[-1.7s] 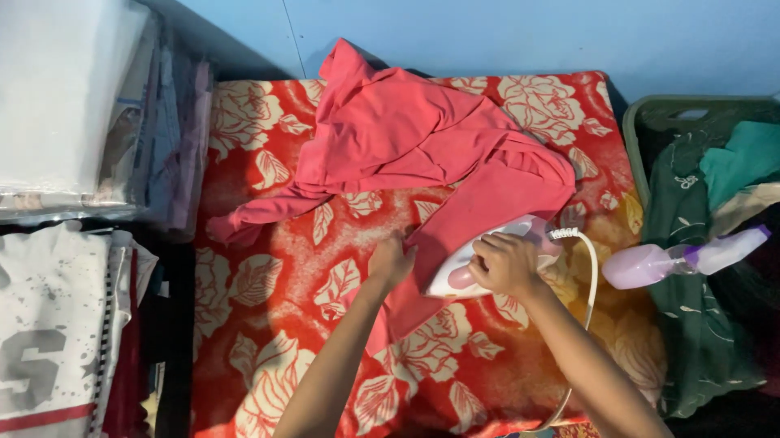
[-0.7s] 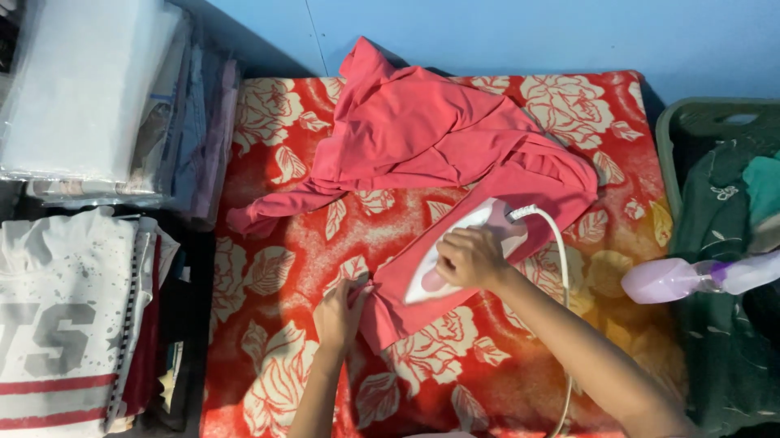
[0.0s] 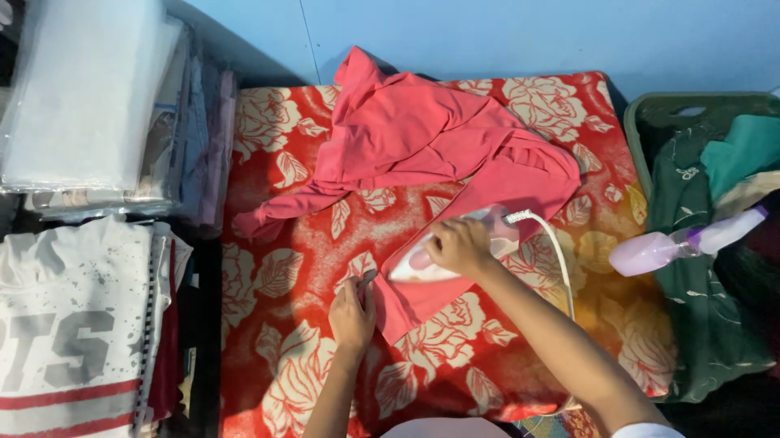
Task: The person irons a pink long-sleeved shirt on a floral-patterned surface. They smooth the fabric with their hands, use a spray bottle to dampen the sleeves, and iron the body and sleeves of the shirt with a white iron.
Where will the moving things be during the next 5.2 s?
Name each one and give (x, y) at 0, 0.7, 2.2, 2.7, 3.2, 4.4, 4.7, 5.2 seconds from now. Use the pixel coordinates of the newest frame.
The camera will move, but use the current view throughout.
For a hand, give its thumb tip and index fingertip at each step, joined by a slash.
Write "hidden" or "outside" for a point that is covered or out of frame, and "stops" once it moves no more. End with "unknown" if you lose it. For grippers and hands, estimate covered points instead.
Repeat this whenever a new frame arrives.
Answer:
white and pink iron: (456, 247) (481, 278) (513, 239) (515, 239) (481, 249) (482, 214) (465, 242) (500, 256)
right hand: (434, 240)/(442, 242) (443, 280)/(459, 260) (539, 206)/(568, 208) (544, 208)/(560, 209) (502, 210)/(517, 208) (499, 178)/(510, 176) (482, 201)/(494, 197) (502, 221)/(513, 205)

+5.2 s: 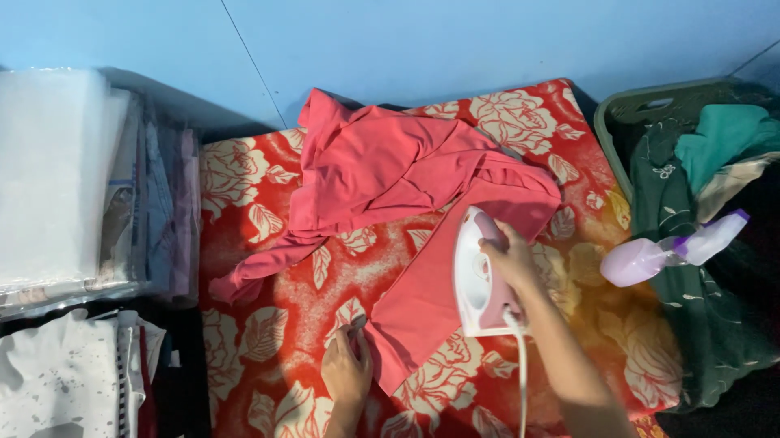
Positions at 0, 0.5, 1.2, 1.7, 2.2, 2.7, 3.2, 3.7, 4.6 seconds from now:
white and pink iron: (487, 275) (522, 252) (516, 236) (442, 336) (547, 237) (555, 323) (571, 318) stops
pink long-sleeved shirt: (417, 179) (416, 178) (413, 174) (415, 177) (411, 173) (403, 171) (410, 169) (428, 222) (503, 30)
left hand: (360, 333)/(351, 328) (360, 333)/(352, 328) (360, 331)/(352, 326) (359, 332)/(350, 324) (357, 328)/(348, 321) (269, 272)/(278, 286) (293, 259)/(316, 263) (276, 278)/(280, 278) (66, 251)/(82, 241)
right hand: (485, 239)/(494, 219) (505, 217)/(509, 202) (493, 202)/(500, 190) (420, 327)/(411, 306) (539, 194)/(552, 192) (547, 276)/(563, 265) (431, 191)/(440, 193) (549, 317)/(538, 302) outside

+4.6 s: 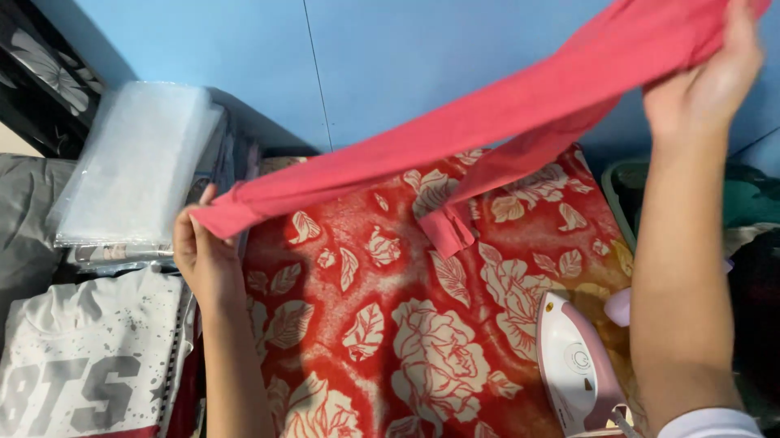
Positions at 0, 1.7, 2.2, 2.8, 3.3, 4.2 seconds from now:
white and pink iron: (580, 369) (580, 369) (582, 376) (602, 390) stops
pink long-sleeved shirt: (536, 103) (488, 123) (509, 246) (502, 251) (503, 253) (488, 252)
left hand: (198, 215)/(209, 211) (210, 223)/(225, 248) (377, 402)/(375, 383) (383, 371)/(376, 352) (359, 370)/(369, 350) (346, 367)/(331, 337)

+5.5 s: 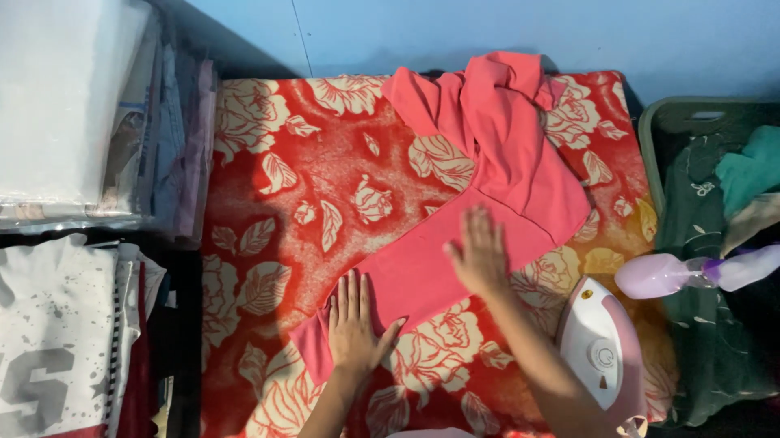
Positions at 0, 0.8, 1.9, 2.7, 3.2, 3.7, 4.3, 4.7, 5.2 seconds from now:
white and pink iron: (602, 355) (602, 355) (602, 355) (602, 355) (602, 355) (586, 348) (503, 249) (495, 241) (489, 245)
purple spray bottle: (697, 273) (692, 256) (519, 426) (552, 404) (688, 277) stops
left hand: (404, 319)/(363, 275) (357, 333)/(310, 301) (299, 330)/(282, 310) (298, 330)/(283, 310) (303, 339)/(300, 309) (341, 337)/(311, 302) (403, 310)/(367, 273) stops
right hand: (448, 243)/(467, 213) (695, 216)/(748, 218) (499, 341)/(496, 334) (547, 338)/(540, 336) (694, 245)/(755, 257) (589, 318)/(602, 299) (482, 219)/(488, 209) (480, 206)/(486, 197) (475, 211)/(493, 224)

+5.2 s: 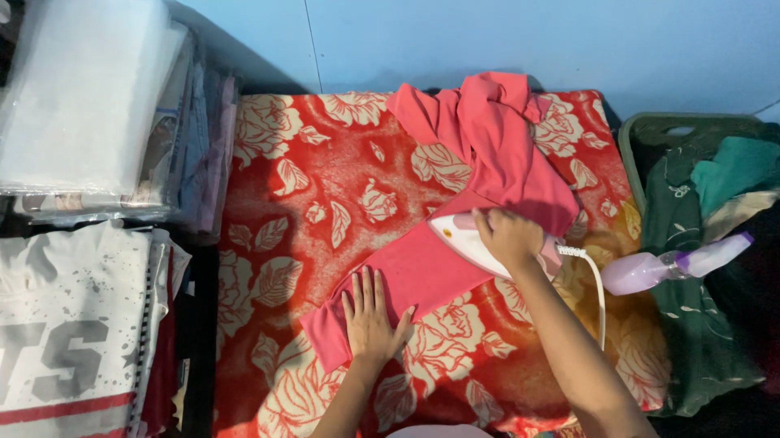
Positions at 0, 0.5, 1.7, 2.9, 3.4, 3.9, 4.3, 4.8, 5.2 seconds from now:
white and pink iron: (491, 243) (473, 241) (433, 257) (485, 269) (450, 289) (451, 294) (386, 344) (363, 389) (327, 325)
left hand: (413, 309)/(375, 272) (414, 313)/(375, 274) (353, 330)/(322, 303) (349, 333)/(320, 306) (350, 333)/(322, 306) (342, 338)/(324, 306) (347, 342)/(327, 308) stops
right hand: (476, 213)/(493, 225) (455, 223)/(471, 232) (413, 239)/(426, 250) (471, 248)/(482, 258) (421, 265)/(435, 274) (417, 258)/(439, 243) (372, 310)/(380, 289) (376, 353)/(379, 328) (343, 284)/(350, 260)

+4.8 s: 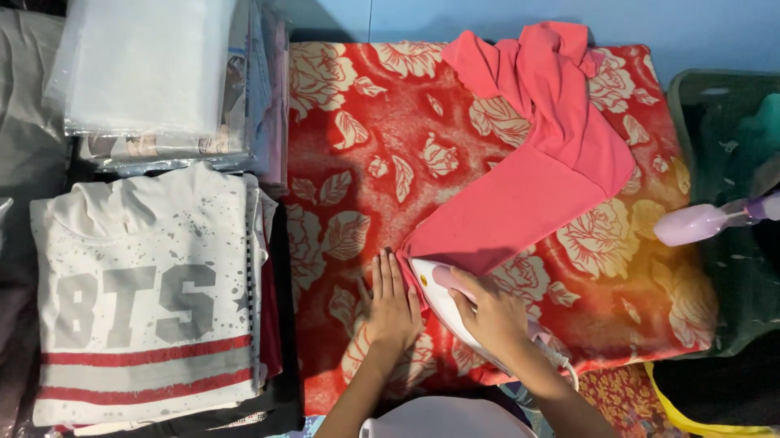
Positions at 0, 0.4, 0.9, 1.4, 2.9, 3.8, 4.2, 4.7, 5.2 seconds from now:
white and pink iron: (469, 310) (431, 255) (445, 272) (465, 303) (512, 223) (490, 224) stops
right hand: (452, 291)/(452, 269) (415, 229)/(418, 207) (421, 248)/(425, 226) (443, 290)/(445, 263) (500, 193)/(512, 195) (465, 216)/(479, 223) (466, 221)/(474, 231) (471, 207)/(477, 218) (464, 210)/(474, 225)

